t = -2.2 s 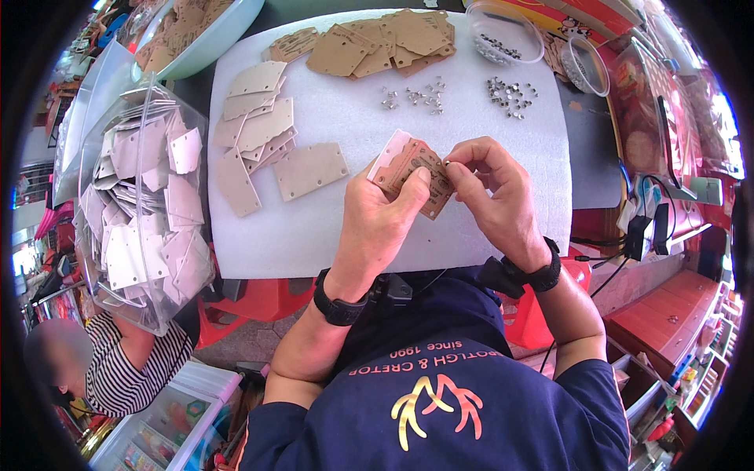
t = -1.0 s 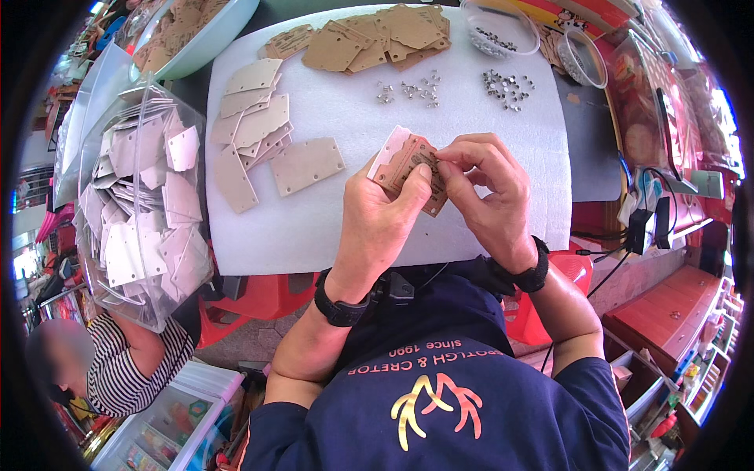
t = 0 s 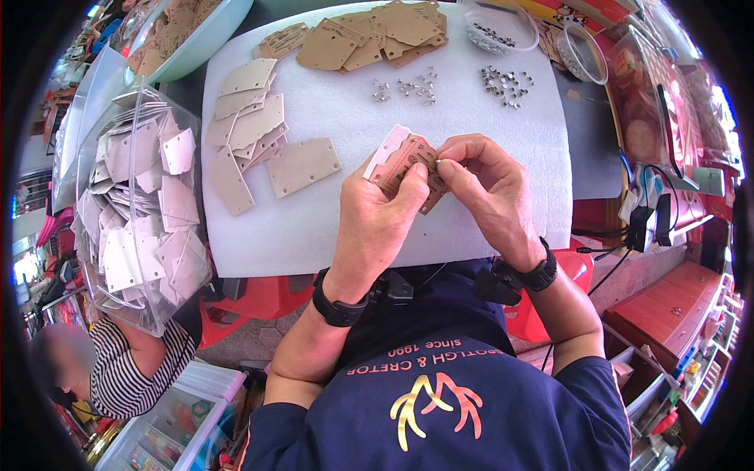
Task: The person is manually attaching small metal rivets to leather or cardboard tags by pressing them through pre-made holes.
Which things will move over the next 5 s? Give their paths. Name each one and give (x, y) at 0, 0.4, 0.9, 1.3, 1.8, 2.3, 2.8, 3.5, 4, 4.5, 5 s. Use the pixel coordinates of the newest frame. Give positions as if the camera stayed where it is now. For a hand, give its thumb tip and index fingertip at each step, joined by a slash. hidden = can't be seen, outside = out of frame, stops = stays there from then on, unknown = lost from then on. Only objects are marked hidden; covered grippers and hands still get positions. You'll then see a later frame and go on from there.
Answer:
right hand: (443, 166)/(443, 156) (444, 165)/(444, 155) (445, 161)/(444, 157) (445, 161)/(442, 159) (443, 163)/(438, 161) (440, 165)/(433, 163) (441, 167)/(439, 160) (441, 166)/(435, 165) (441, 164)/(435, 167) (447, 162)/(434, 161) (458, 154)/(433, 158)

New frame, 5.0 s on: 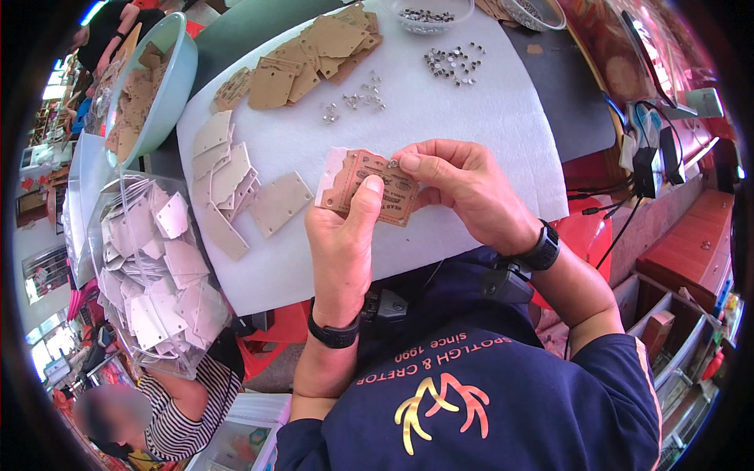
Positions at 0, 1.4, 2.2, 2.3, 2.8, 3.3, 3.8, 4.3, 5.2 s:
brown printed tag with white backing: (369, 186) (369, 185) (316, 180) (298, 183) (271, 201) (236, 227) (202, 301) (247, 282) (290, 253)
small silver rivet: (394, 162) hidden (353, 254) (353, 254) hidden hidden hidden hidden hidden
left hand: (374, 183)/(373, 161) (378, 179)/(387, 167) (317, 175)/(317, 154) (299, 179)/(298, 159) (264, 200)/(259, 176) (226, 231)/(220, 197) (192, 318)/(167, 274) (240, 291)/(229, 254) (290, 254)/(292, 224)
right hand: (410, 156)/(392, 164) (405, 179)/(408, 169) (432, 200)/(433, 193) (405, 237)/(405, 228) (383, 269)/(377, 259) (436, 337)/(433, 330) (434, 288)/(427, 277) (419, 230)/(416, 220) (434, 253)/(432, 245)

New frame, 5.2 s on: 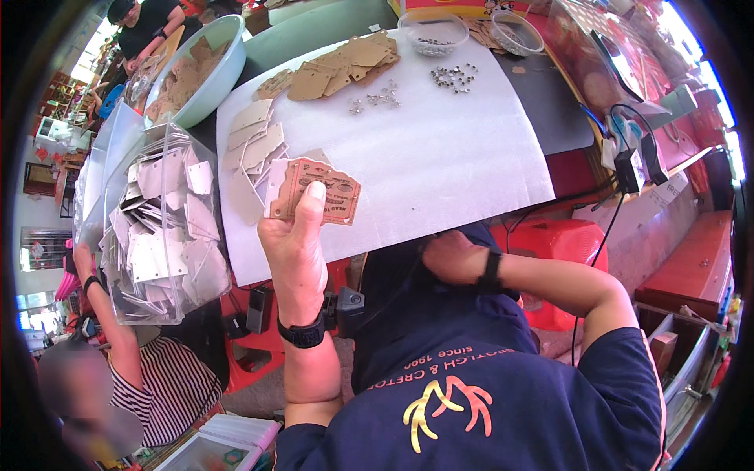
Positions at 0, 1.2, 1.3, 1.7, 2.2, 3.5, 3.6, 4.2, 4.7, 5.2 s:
brown printed tag with white backing: (313, 192) (408, 167) (409, 164) (410, 157) (410, 160) (410, 160) (408, 157) (413, 160) (393, 145) (389, 144)
small silver rivet: hidden (450, 139) (449, 138) (442, 143) (436, 145) hidden hidden hidden (417, 126) (410, 120)
left hand: (314, 189)/(318, 170) (415, 165)/(416, 152) (415, 162)/(416, 149) (418, 153)/(418, 141) (424, 155)/(424, 144) (424, 157)/(419, 141) (420, 154)/(415, 140) (426, 158)/(423, 144) (399, 138)/(401, 130) (396, 140)/(395, 128)
right hand: (435, 258)/(433, 251) (457, 140)/(444, 150) (454, 138)/(442, 148) (445, 151)/(443, 155) (442, 155)/(440, 152) (438, 151)/(432, 157) (438, 149)/(431, 155) (440, 155)/(434, 160) (448, 122)/(430, 146) (433, 146)/(426, 166)

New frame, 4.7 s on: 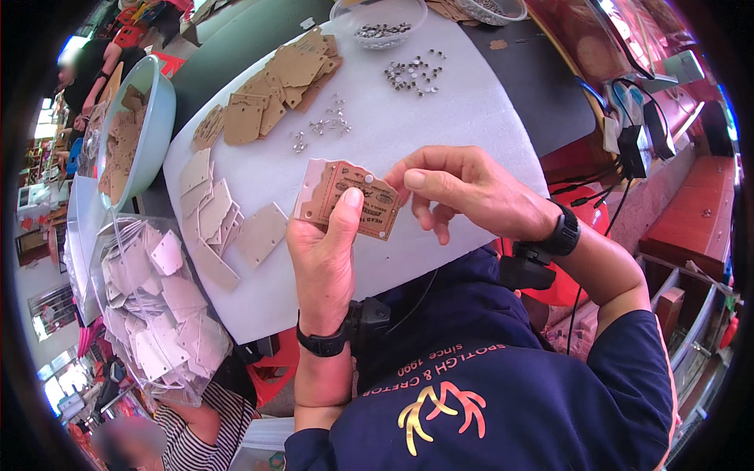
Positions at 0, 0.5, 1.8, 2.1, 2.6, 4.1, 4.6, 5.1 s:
brown printed tag with white backing: (348, 199) (341, 202) (320, 205) (321, 202) (319, 199) hidden (333, 209) (333, 208)
small silver rivet: (369, 179) (360, 176) (330, 183) (332, 180) (327, 177) hidden (345, 181) (345, 180)
small silver rivet: hidden hidden (422, 96) (421, 94) hidden (379, 203) stops
left hand: (351, 192)/(354, 172) (348, 198)/(346, 174) (340, 209)/(320, 181) (340, 207)/(320, 177) (338, 203)/(321, 174) unknown
right hand: (410, 164)/(393, 189) (394, 198)/(393, 213) (455, 82)/(454, 79) (435, 87)/(436, 84) (444, 134)/(449, 127) (391, 211)/(397, 202) (388, 205)/(393, 200) (390, 204)/(393, 200)

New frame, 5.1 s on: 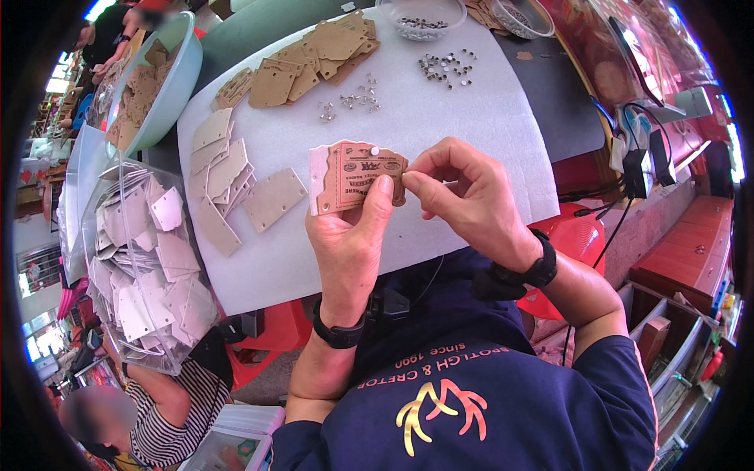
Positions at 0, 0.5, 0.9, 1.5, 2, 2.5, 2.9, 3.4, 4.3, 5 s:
brown printed tag with white backing: (358, 177) (358, 177) (363, 180) (371, 173) (391, 171) (547, 128) (547, 124) (543, 125) (557, 130) (445, 196)
small silver rivet: (375, 151) (374, 151) (381, 155) (391, 151) (407, 147) (550, 108) (549, 108) (544, 109) (563, 114) (464, 180)
left hand: (385, 181)/(370, 153) (386, 183)/(365, 148) (388, 185)/(368, 150) (396, 181)/(384, 148) (393, 176)/(388, 150) (538, 137)/(526, 136) (543, 130)/(529, 134) (541, 132)/(527, 138) (539, 135)/(528, 127) (417, 175)/(417, 159)
right hand: (414, 181)/(417, 178) (410, 177)/(406, 174) (411, 179)/(409, 182) (418, 177)/(412, 186) (443, 168)/(436, 180) (567, 117)/(562, 131) (564, 118)/(565, 126) (560, 121)/(564, 125) (579, 135)/(572, 133) (492, 213)/(479, 208)

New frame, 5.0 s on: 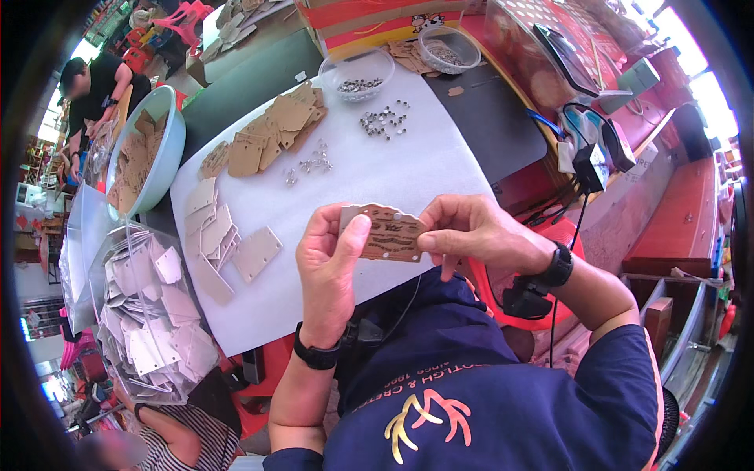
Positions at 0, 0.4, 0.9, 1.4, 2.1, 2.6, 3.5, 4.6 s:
brown printed tag with white backing: (384, 233) (355, 238) (348, 228) (347, 230) (350, 236) (356, 235) (359, 240) (336, 237)
small silver rivet: (398, 217) (364, 218) (358, 211) (355, 212) (358, 218) (364, 216) (370, 223) (345, 219)
left hand: (357, 220)/(358, 207) (324, 224)/(332, 213) (319, 216)/(325, 208) (318, 219)/(323, 210) (322, 224)/(329, 217) (329, 222)/(335, 214) (333, 227)/(340, 220) (307, 228)/(310, 219)
right hand: (424, 240)/(419, 237) (393, 236)/(391, 236) (423, 142)/(426, 142) (405, 129)/(409, 126) (420, 121)/(420, 117) (419, 139)/(423, 135) (419, 148)/(421, 146) (423, 153)/(428, 147)

